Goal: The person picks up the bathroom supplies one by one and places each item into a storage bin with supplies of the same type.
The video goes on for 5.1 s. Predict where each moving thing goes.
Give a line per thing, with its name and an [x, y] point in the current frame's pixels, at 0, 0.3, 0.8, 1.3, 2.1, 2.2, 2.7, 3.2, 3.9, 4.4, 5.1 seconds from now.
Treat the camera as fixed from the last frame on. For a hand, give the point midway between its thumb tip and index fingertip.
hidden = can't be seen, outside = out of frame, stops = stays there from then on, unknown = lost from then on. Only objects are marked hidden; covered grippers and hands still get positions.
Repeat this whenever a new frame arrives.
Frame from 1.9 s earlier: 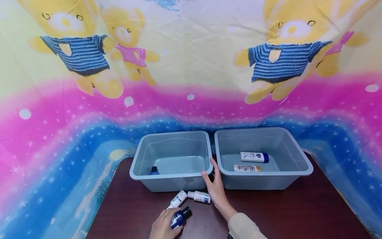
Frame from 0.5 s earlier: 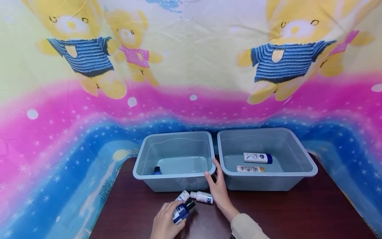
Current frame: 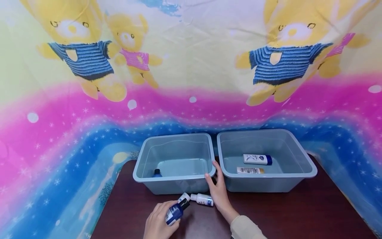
dark blue bottle with black cap: [177, 212] [173, 207] [169, 199] [169, 195] [169, 189] [169, 188] [169, 183] [167, 176] [164, 165] [165, 157] [167, 156]
left hand: [180, 212] [177, 207] [173, 198] [173, 194] [173, 188] [173, 187] [173, 182] [171, 176] [168, 166] [170, 158] [171, 156]

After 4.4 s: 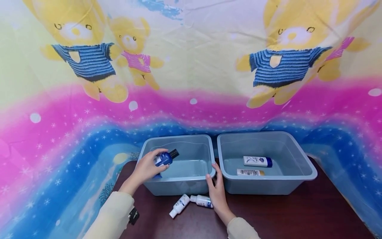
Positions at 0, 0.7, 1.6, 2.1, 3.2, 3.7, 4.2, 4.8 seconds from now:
dark blue bottle with black cap: [165, 158] [167, 157] [169, 161] [170, 165] [172, 169] [172, 169] [174, 176] [174, 176]
left hand: [170, 159] [172, 157] [172, 161] [173, 164] [175, 171] [175, 170] [173, 171] [175, 158]

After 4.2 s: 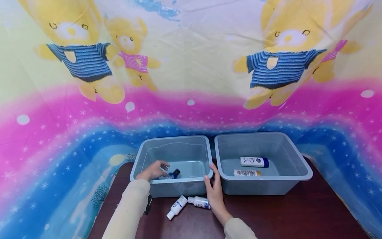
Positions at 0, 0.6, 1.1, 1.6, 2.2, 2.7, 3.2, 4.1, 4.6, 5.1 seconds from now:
left hand: [171, 172] [173, 159] [172, 157] [171, 159] [169, 164] [167, 177] [168, 186] [173, 198] [175, 203] [176, 205]

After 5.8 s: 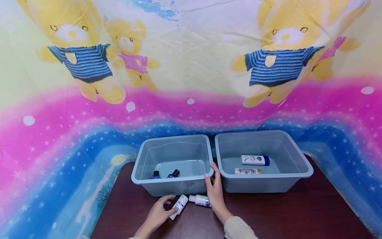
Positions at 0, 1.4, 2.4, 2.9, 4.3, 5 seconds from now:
small white bottle with blue label: [179, 206] [179, 205] [172, 204] [168, 202] [162, 172] [163, 166]
left hand: [178, 204] [184, 204] [178, 205] [176, 202] [170, 172] [171, 165]

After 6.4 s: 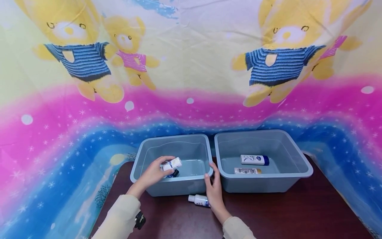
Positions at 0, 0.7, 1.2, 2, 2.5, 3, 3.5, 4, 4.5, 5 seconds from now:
small white bottle with blue label: [169, 165] [175, 164] [177, 165] [182, 168] [182, 168] [186, 171] [190, 175] stops
left hand: [176, 165] [181, 163] [183, 165] [188, 168] [188, 169] [186, 165] [186, 163] [186, 169] [188, 180] [190, 189]

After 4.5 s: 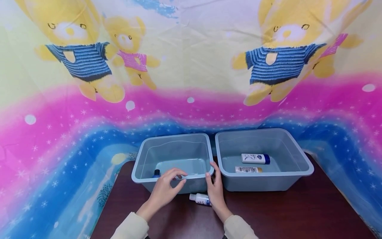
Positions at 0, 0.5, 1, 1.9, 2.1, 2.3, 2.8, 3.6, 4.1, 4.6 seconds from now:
left hand: [189, 179] [191, 188] [194, 193] [200, 198] [201, 199] [201, 199] [202, 199] [206, 200] [207, 203] [208, 203]

